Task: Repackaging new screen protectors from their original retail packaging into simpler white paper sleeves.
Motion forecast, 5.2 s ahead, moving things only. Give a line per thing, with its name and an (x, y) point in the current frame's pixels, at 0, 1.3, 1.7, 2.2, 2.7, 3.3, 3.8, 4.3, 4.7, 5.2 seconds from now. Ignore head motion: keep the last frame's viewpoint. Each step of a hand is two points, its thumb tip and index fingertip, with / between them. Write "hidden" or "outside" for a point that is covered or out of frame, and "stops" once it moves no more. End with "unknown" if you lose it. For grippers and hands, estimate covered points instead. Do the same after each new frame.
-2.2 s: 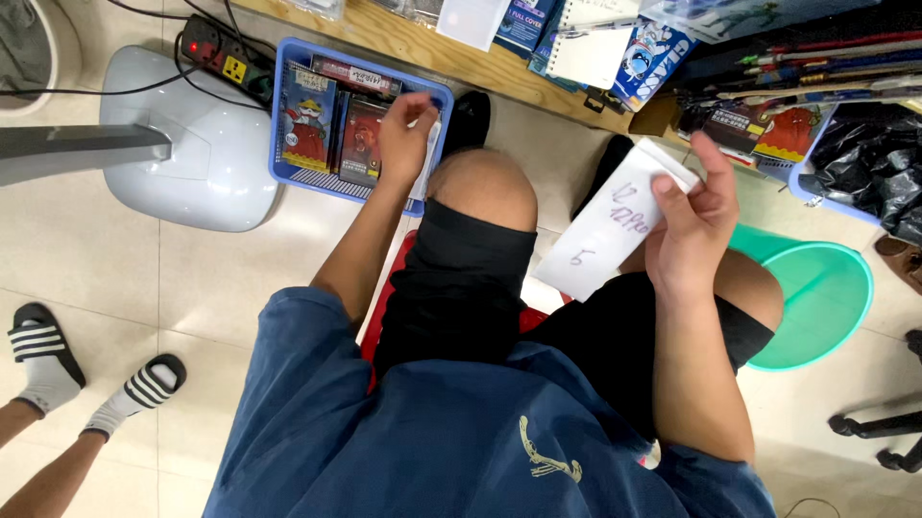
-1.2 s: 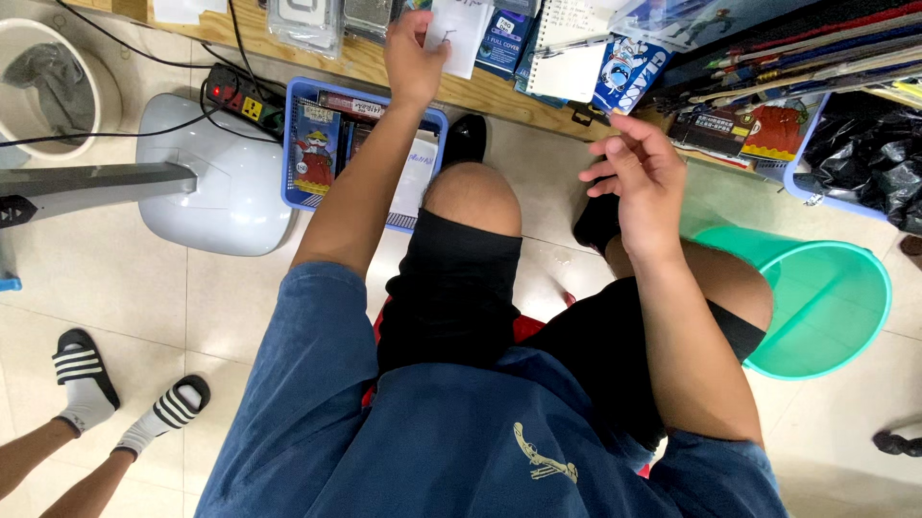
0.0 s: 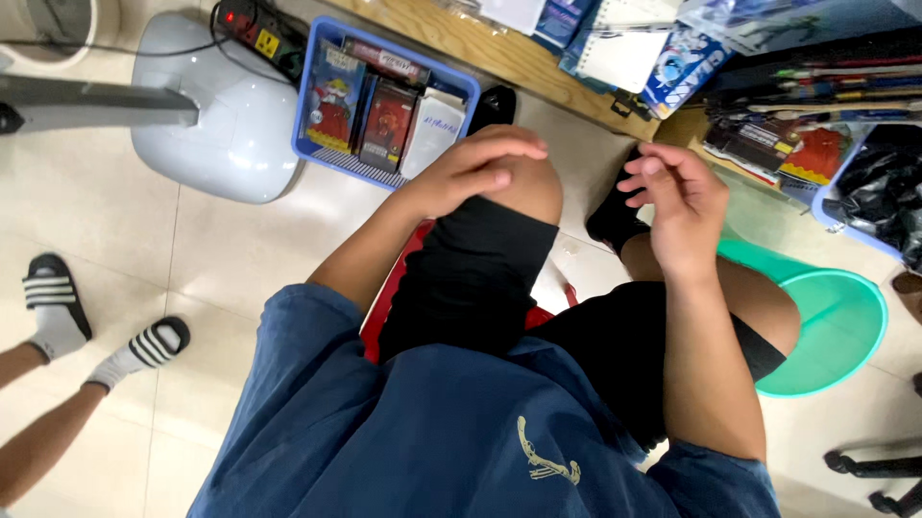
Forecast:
white paper sleeve marked 12 PRO MAX: (432, 135) (432, 135) (432, 135) (432, 137) (637, 108) (812, 195) (794, 201) (774, 147) (795, 125) (750, 218)
Weva Airbag tempered glass screen protectors: hidden hidden hidden hidden hidden hidden hidden (832, 36) outside (821, 156)
left hand: (510, 169)/(543, 153) (418, 166)/(404, 160) (408, 157)/(407, 157) (411, 154)/(407, 152) (549, 126)/(541, 96) (558, 178)/(565, 182) (755, 103)/(825, 158) (762, 44)/(856, 84) (772, 33)/(851, 116) (753, 150)/(758, 205)
right hand: (650, 160)/(642, 148) (621, 160)/(618, 152) (616, 165)/(612, 156) (617, 164)/(613, 155) (604, 187)/(616, 121) (668, 219)/(671, 180) (655, 235)/(650, 197) (646, 199)/(642, 184) (660, 215)/(655, 199) (862, 174)/(846, 143)

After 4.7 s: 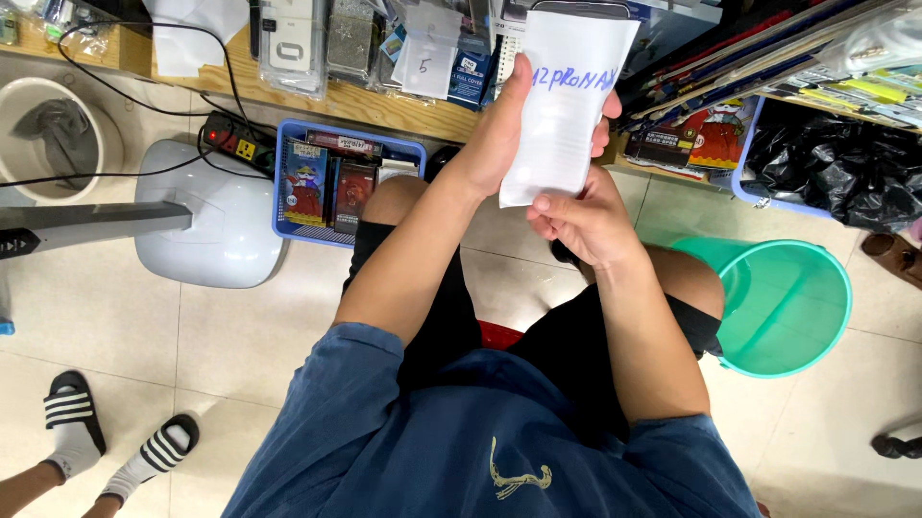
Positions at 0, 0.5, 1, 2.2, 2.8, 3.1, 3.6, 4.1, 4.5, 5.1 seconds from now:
white paper sleeve marked 12 PRO MAX: (563, 109) (563, 185) (567, 214) (563, 233) (577, 181) (569, 165) (517, 107) (563, 152) (554, 156) (511, 109)
Weva Airbag tempered glass screen protectors: (579, 9) (634, 133) (641, 169) (702, 180) (587, 186) (578, 168) (519, 108) (571, 156) (574, 162) (521, 109)
left hand: (520, 55)/(613, 97) (570, 137)/(611, 181) (589, 167)/(619, 214) (585, 187)/(615, 229) (566, 130)/(631, 165) (556, 111)/(622, 135) (472, 40)/(563, 57) (557, 105)/(609, 125) (565, 114)/(608, 112) (477, 45)/(560, 52)
right hand: (536, 204)/(533, 194) (667, 139)/(656, 121) (643, 168)/(643, 168) (799, 145)/(791, 155) (685, 173)/(676, 102) (622, 196)/(626, 112) (518, 242)/(504, 174) (592, 177)/(630, 96) (557, 202)/(569, 119) (482, 253)/(477, 184)

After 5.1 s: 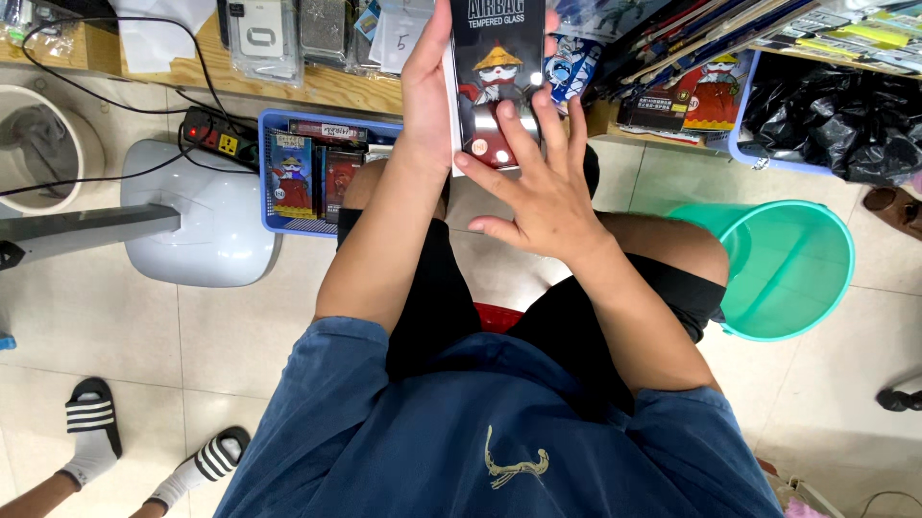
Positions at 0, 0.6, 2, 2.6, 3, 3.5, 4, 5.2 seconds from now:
white paper sleeve marked 12 PRO MAX: (490, 75) (518, 84) (517, 52) (521, 60) (523, 65) (574, 75) (587, 92) (557, 135)
Weva Airbag tempered glass screen protectors: (498, 72) (528, 81) (657, 111) (657, 80) (659, 85) (758, 103) (754, 86) (625, 68)
left hand: (445, 4)/(536, 6) (479, 26)/(570, 36) (505, 19)/(519, 32) (513, 25)/(512, 30) (514, 26)/(517, 37) (566, 85)/(564, 78) (575, 98)/(578, 104) (575, 94)/(571, 88)
right hand: (469, 229)/(459, 157) (498, 202)/(490, 122) (691, 147)/(608, 82) (694, 122)/(634, 84) (664, 154)/(631, 74) (716, 156)/(750, 75) (717, 124)/(777, 67) (646, 84)/(620, 62)

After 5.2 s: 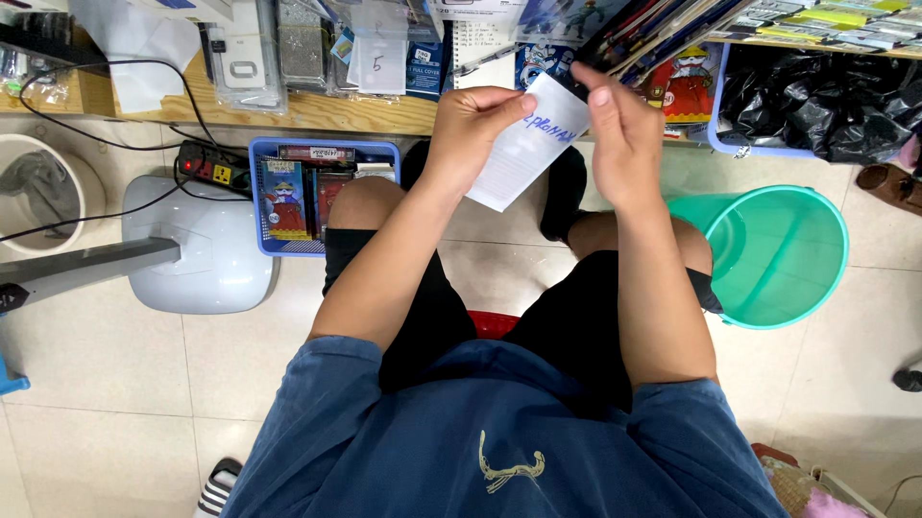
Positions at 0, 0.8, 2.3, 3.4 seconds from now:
white paper sleeve marked 12 PRO MAX: (527, 142) (404, 93) (397, 56) (397, 56)
left hand: (536, 103)/(534, 97) (377, 36)/(382, 50) (372, 226)/(362, 220) (373, 214)/(363, 217)
right hand: (598, 89)/(576, 69) (561, 89)/(544, 75) (649, 162)/(661, 140) (647, 265)/(683, 233)

